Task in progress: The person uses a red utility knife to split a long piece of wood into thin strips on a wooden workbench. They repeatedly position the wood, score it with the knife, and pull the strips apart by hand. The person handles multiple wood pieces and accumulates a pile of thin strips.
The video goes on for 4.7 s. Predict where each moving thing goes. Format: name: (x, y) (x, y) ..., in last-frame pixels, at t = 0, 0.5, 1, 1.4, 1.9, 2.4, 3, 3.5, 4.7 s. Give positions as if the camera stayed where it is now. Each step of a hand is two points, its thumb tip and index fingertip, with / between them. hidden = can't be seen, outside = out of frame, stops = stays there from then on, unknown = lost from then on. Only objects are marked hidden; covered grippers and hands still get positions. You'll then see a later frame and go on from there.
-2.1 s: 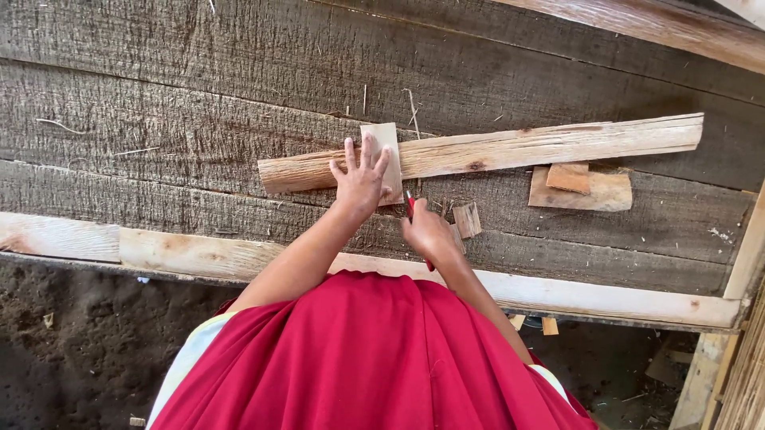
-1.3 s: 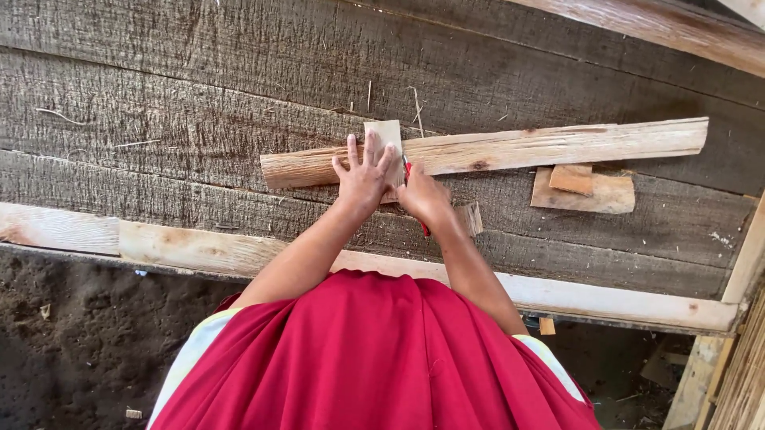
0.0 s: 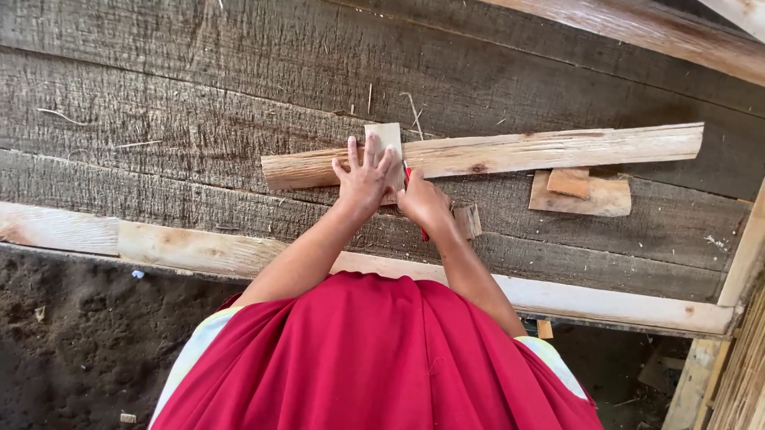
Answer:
red utility knife: (414, 195) (417, 196) (412, 180) (411, 206) (409, 170) (410, 190) (415, 177) (412, 194) (442, 196)
pale rectangular template card: (385, 162) (385, 163) (385, 163) (384, 164) (385, 163) (383, 163) (384, 163) (384, 164) (441, 151)
long wide wood strip: (547, 149) (548, 151) (547, 150) (547, 151) (549, 151) (549, 150) (552, 149) (557, 154) (552, 176)
left hand: (390, 192)/(390, 153) (391, 191)/(391, 153) (389, 192)/(390, 153) (390, 192)/(390, 153) (387, 192)/(388, 154) (389, 192)/(389, 153) (391, 192)/(389, 153) (390, 192)/(389, 154) (359, 182)/(363, 151)
right hand: (396, 194)/(410, 187) (401, 196)/(416, 192) (400, 177)/(410, 171) (400, 211)/(415, 199) (397, 174)/(410, 167) (395, 196)/(407, 189) (401, 180)/(415, 174) (397, 199)/(408, 192) (426, 189)/(441, 183)

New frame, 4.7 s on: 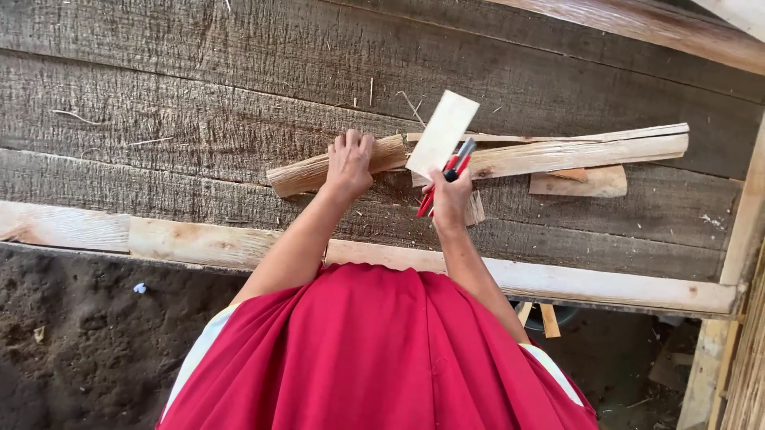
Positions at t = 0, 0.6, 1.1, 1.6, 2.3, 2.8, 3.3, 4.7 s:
red utility knife: (446, 177) (430, 204) (449, 199) (454, 192) (462, 196) (463, 196) (471, 195) (457, 192)
pale rectangular template card: (442, 135) (350, 185) stops
long wide wood strip: (550, 155) (550, 155) (550, 155) (550, 155) (551, 152) (551, 151) (553, 150) (565, 129)
short curved wood piece: (335, 166) (290, 133) stops
long thin wood sliver: (496, 137) (496, 137) (496, 137) (507, 142) (509, 143) (511, 145) (511, 144) (481, 99)
left hand: (362, 174)/(366, 143) (376, 161)/(387, 140) (418, 189)/(428, 139) (416, 173)/(417, 156) (420, 173)/(419, 158) (419, 171)/(419, 163) (421, 170)/(423, 164) (392, 146)/(393, 126)
right hand: (430, 170)/(444, 165) (412, 204)/(424, 200) (433, 199)/(446, 191) (437, 189)/(451, 184) (444, 189)/(460, 185) (447, 188)/(462, 186) (454, 185)/(470, 186) (438, 182)/(453, 182)

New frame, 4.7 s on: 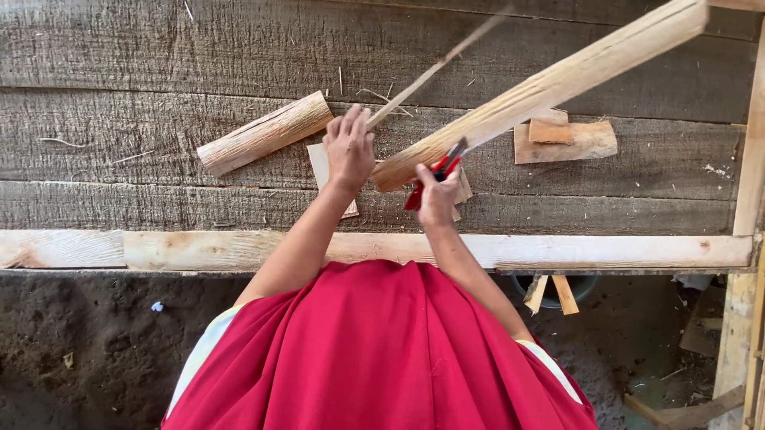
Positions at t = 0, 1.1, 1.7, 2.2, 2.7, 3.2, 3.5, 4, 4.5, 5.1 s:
red utility knife: (439, 172) (346, 184) (430, 167) (455, 175) (459, 176) (456, 176) (402, 189) (374, 208) stops
pale rectangular template card: (329, 179) (336, 179) (406, 159) stops
long wide wood strip: (540, 93) (379, 103) (392, 108) (429, 141) (429, 140) (426, 142) (374, 106) (395, 123) (393, 136) (389, 115)
small ridged wood scrap: (461, 186) (461, 186) (461, 186) (461, 186) (461, 186) (461, 186) (461, 186) (462, 182) (462, 177) (366, 142)
left hand: (368, 134)/(367, 114) (314, 139)/(312, 137) (314, 134)/(307, 145) (359, 150)/(357, 151) (382, 152)/(380, 149) (383, 154)/(381, 150) (349, 116)/(351, 111) (370, 145)/(371, 131) (372, 158)/(374, 146) (367, 139)/(363, 132)
right hand: (418, 164)/(433, 163) (331, 203)/(348, 179) (406, 166)/(423, 166) (444, 155)/(459, 156) (449, 158)/(461, 158) (449, 154)/(465, 156) (383, 188)/(398, 179) (433, 195)/(451, 169) (451, 191)/(456, 165) (451, 124)/(448, 115)

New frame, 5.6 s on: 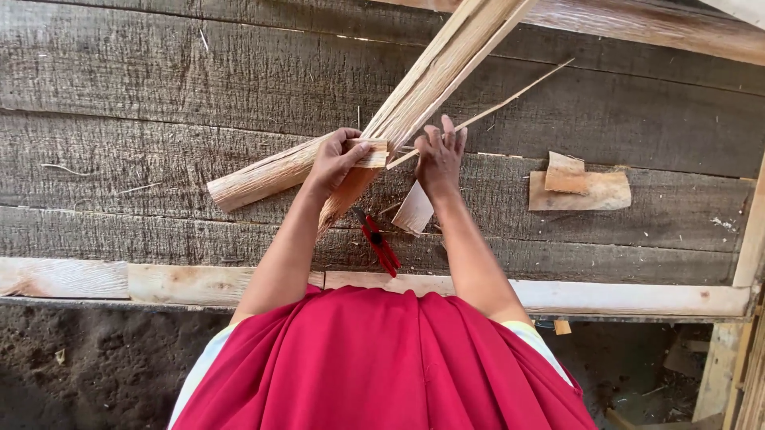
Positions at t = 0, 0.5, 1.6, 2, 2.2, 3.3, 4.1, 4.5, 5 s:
long wide wood strip: (397, 123) (398, 121) (414, 149) (427, 175) (426, 184) (400, 182) (390, 186) stops
long thin wood sliver: (482, 115) (474, 113) (496, 201) (503, 280) (525, 291) (517, 305) (521, 279) (527, 287) (528, 312)
small ridged wood scrap: (369, 153) (373, 146) (385, 177) (401, 196) (402, 202) (386, 202) (378, 205) stops
left hand: (371, 145)/(365, 136) (374, 138)/(369, 130) (389, 169)/(384, 159) (404, 189)/(398, 178) (404, 197)/(399, 184) (387, 196)/(380, 187) (378, 199)/(372, 190) stops
right hand: (424, 152)/(419, 148) (414, 160)/(410, 154) (401, 197)/(399, 204) (442, 238)/(452, 221) (451, 241)/(456, 234) (441, 231)/(441, 223) (452, 222)/(450, 220) (450, 224)/(446, 219) (465, 228)/(460, 223)

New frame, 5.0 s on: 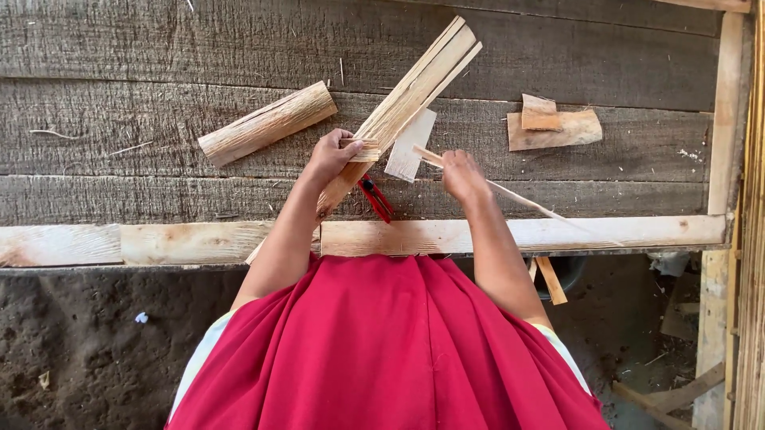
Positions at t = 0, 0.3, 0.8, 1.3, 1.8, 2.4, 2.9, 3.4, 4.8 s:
long wide wood strip: (375, 135) (391, 149) (408, 135) (415, 148) (468, 162) (613, 219) (619, 261) (677, 289) hidden
long thin wood sliver: (514, 196) (484, 151) (429, 134) (441, 147) (501, 159) (648, 220) (670, 274) (728, 314) hidden
small ridged wood scrap: (363, 150) (382, 156) hidden hidden hidden hidden hidden hidden hidden
left hand: (362, 147)/(356, 141) (379, 159)/(377, 155) (363, 129)/(381, 148) (371, 179)/(385, 157) (427, 167)/(441, 154) (595, 228)/(608, 212) (609, 253)/(604, 236) (658, 300)/(653, 277) (363, 174)/(366, 165)
right hand: (451, 173)/(447, 170) (415, 143)/(409, 146) (363, 177)/(359, 167) (379, 164)/(373, 168) (439, 173)/(435, 169) (595, 220)/(596, 222) (616, 261)/(618, 265) (656, 291)/(643, 296) (375, 207)/(375, 189)

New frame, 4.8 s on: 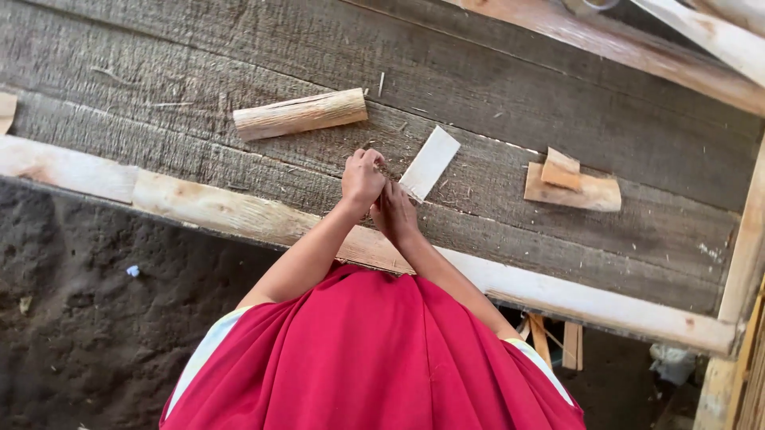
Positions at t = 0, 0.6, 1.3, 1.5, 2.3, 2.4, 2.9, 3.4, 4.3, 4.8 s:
red utility knife: hidden (381, 149) (328, 105) (328, 105) (343, 132) (339, 134) (333, 120) (362, 129) (478, 105) outside
short curved wood piece: (300, 113) (300, 113) (291, 118) (290, 117) (280, 117) (275, 119) (274, 120) (273, 119) (265, 117) (265, 117)
left hand: (374, 173)/(379, 165) (341, 159)/(338, 132) (273, 131)/(270, 103) (270, 129)/(270, 101) (267, 130)/(270, 98) (283, 148)/(285, 113) (290, 154)/(292, 118) (307, 145)/(302, 121) (427, 132)/(424, 112) (445, 27)/(445, 10)
right hand: (377, 208)/(382, 190) (376, 170)/(390, 159) (326, 125)/(337, 118) (326, 122)/(339, 116) (340, 128)/(351, 125) (334, 131)/(345, 128) (326, 137)/(344, 134) (359, 144)/(372, 135) (461, 105)/(464, 103) outside

